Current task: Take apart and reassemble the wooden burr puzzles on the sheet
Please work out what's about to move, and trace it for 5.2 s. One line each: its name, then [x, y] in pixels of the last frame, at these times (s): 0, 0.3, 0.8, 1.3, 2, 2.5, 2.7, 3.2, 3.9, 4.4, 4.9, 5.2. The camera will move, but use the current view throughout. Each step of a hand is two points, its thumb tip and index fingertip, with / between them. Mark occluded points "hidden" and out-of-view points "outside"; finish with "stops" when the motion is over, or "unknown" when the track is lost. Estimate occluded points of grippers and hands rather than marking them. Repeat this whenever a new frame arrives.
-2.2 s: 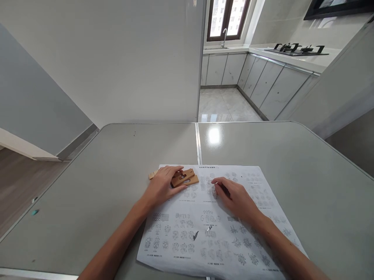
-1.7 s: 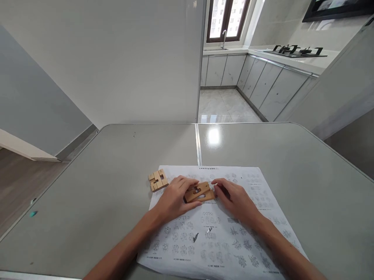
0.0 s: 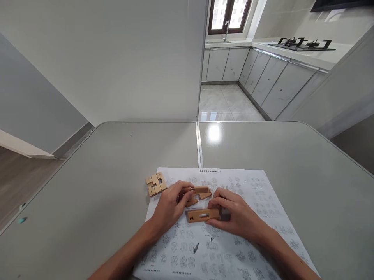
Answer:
dark wooden slat with closed slot: [203, 215] [204, 211] [219, 180] [219, 179] [218, 180] [218, 180] [218, 180] [218, 181] [212, 180] [211, 181] stops
dark notched wooden slat marked 3: [199, 198] [199, 198] [199, 198] [199, 198] [199, 198] [200, 198] [201, 201] [199, 188] [199, 186] [197, 186] [197, 185] [199, 188]
dark notched wooden slat: [198, 190] [195, 186] [191, 181] [193, 186] [194, 186] [193, 183] stops
left hand: [192, 191]/[193, 190] [188, 187]/[192, 186] [188, 185]/[193, 179] [187, 189]/[191, 182] [190, 190]/[190, 182] [199, 204]/[192, 197] [201, 207]/[191, 202] [194, 191]/[200, 197] [192, 187]/[197, 184] [191, 186]/[194, 186] [193, 187]/[195, 189] [195, 189]/[196, 192]
right hand: [209, 217]/[211, 212] [210, 212]/[215, 215] [226, 183]/[221, 186] [227, 183]/[221, 185] [226, 184]/[220, 186] [225, 183]/[219, 186] [225, 183]/[220, 186] [224, 187]/[217, 183] [220, 192]/[211, 177] [218, 196]/[211, 177] [216, 198]/[209, 180] [217, 198]/[212, 178]

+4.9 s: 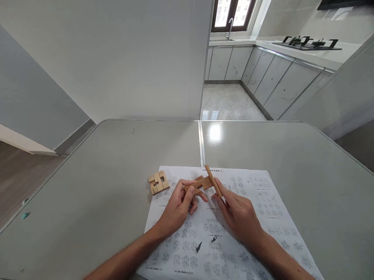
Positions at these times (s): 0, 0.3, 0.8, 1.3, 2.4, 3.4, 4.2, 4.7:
dark wooden slat with closed slot: [213, 181] [214, 182] [209, 187] [207, 190] [213, 192] [205, 208] [206, 212] [206, 219]
dark notched wooden slat marked 3: [200, 184] [203, 187] [204, 187] [204, 189] [216, 201] [207, 216] [208, 222] [208, 229]
left hand: [196, 186]/[197, 188] [197, 188]/[198, 191] [200, 190]/[198, 193] [201, 191]/[199, 194] [195, 187]/[194, 193] [212, 214]/[211, 194] [197, 192]/[211, 200] [208, 207]/[198, 214]
right hand: [219, 198]/[211, 179] [220, 198]/[215, 177] [217, 202]/[210, 182] [215, 204]/[208, 185] [220, 199]/[211, 187] [213, 211]/[202, 205] [213, 214]/[202, 204] [213, 219]/[205, 204]

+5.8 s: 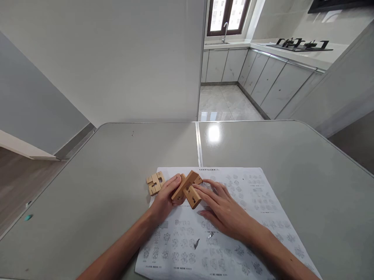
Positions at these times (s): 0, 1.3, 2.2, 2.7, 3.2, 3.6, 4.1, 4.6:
dark wooden slat with closed slot: [185, 187] [191, 187] [191, 199] [189, 204] [200, 212] [201, 219] [202, 221] [202, 224]
dark notched wooden slat marked 3: [191, 194] [197, 193] [197, 209] [193, 215] [192, 224] [193, 231] [192, 227] [195, 231]
dark notched wooden slat: [198, 180] [206, 190] [212, 196] [210, 206] [201, 212] [199, 220] [196, 217] [193, 219]
left hand: [182, 177]/[184, 186] [186, 178]/[184, 190] [194, 186]/[194, 198] [193, 189]/[192, 202] [197, 192]/[194, 206] [199, 198]/[197, 210] stops
right hand: [203, 209]/[192, 190] [212, 194]/[211, 195] [219, 195]/[208, 194] [215, 204]/[205, 201] [205, 212]/[202, 210] [208, 219]/[210, 219] [207, 218]/[210, 220] [204, 218]/[207, 223]

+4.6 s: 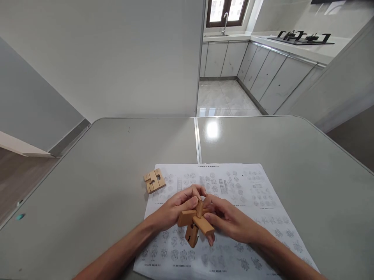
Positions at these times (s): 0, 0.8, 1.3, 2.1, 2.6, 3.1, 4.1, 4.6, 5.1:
dark wooden slat with closed slot: [200, 222] [216, 180] [249, 162] stops
dark notched wooden slat marked 3: [193, 229] [214, 187] [248, 160] stops
dark notched wooden slat: [191, 217] [208, 180] [247, 163] stops
light notched wooden block marked 1: [149, 183] [149, 183] [149, 183] [149, 183] [149, 183] [149, 183] [194, 191] [188, 188] [196, 193]
light notched wooden block marked 2: [154, 180] [154, 180] [154, 180] [154, 180] [154, 180] [154, 181] [201, 190] stops
light notched wooden block: [160, 178] [160, 178] [160, 178] [160, 178] [160, 178] [159, 178] [208, 190] [209, 189] [217, 190]
left hand: [198, 197]/[197, 209] [187, 176]/[197, 177] [187, 178]/[193, 178] [195, 193]/[197, 196] [166, 187]/[159, 166] [164, 185]/[156, 168] [201, 208]/[199, 175] [192, 200]/[193, 178] [203, 211]/[199, 181]
right hand: [203, 215]/[205, 220] [221, 184]/[219, 195] [245, 166]/[247, 164] [227, 171]/[226, 176] [218, 180]/[217, 184] [217, 180]/[217, 186] [213, 189]/[212, 185] [206, 200]/[208, 179] [219, 189]/[219, 197]

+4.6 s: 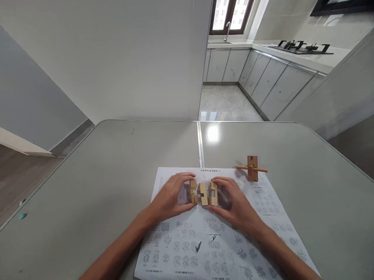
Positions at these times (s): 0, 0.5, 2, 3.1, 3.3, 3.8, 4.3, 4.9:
light notched wooden block marked 1: [193, 191] [201, 196] [204, 205] [197, 190] stops
light notched wooden block marked 2: [203, 194] [203, 194] [203, 194] [203, 194] [203, 194] [209, 197] [227, 189] [229, 192]
light notched wooden block: [213, 194] [223, 194] [204, 200] [196, 185] stops
left hand: [195, 203]/[198, 181] [207, 215]/[203, 185] [209, 229]/[207, 192] [201, 204]/[195, 177] stops
right hand: [209, 205]/[212, 183] [224, 193]/[223, 201] [213, 205]/[208, 198] [211, 206]/[207, 187] [209, 209]/[201, 194] [209, 207]/[204, 195] [239, 177]/[216, 188] [230, 180]/[213, 179]

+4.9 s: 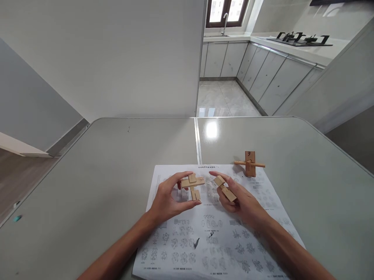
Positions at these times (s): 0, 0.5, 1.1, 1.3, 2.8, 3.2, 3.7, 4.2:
light notched wooden block marked 1: [194, 187] [195, 189] [201, 198] [202, 201] [204, 205] [204, 203] [229, 168] [231, 166]
light notched wooden block marked 2: [225, 189] [215, 192] [213, 203] [212, 204] [206, 206] [206, 204] [228, 172] [231, 170]
light notched wooden block: [193, 182] [194, 183] [200, 192] [201, 194] [201, 202] [201, 200] [233, 166] [235, 166]
left hand: [199, 202]/[192, 175] [200, 203]/[194, 175] [207, 216]/[203, 184] [210, 218]/[205, 187] [209, 220]/[208, 192] [209, 222]/[207, 187] [198, 196]/[194, 173] [197, 193]/[195, 175]
right hand: [227, 177]/[210, 176] [215, 200]/[204, 178] [214, 209]/[198, 194] [212, 209]/[198, 195] [211, 197]/[215, 214] [209, 199]/[210, 213] [230, 171]/[228, 176] [232, 169]/[227, 174]

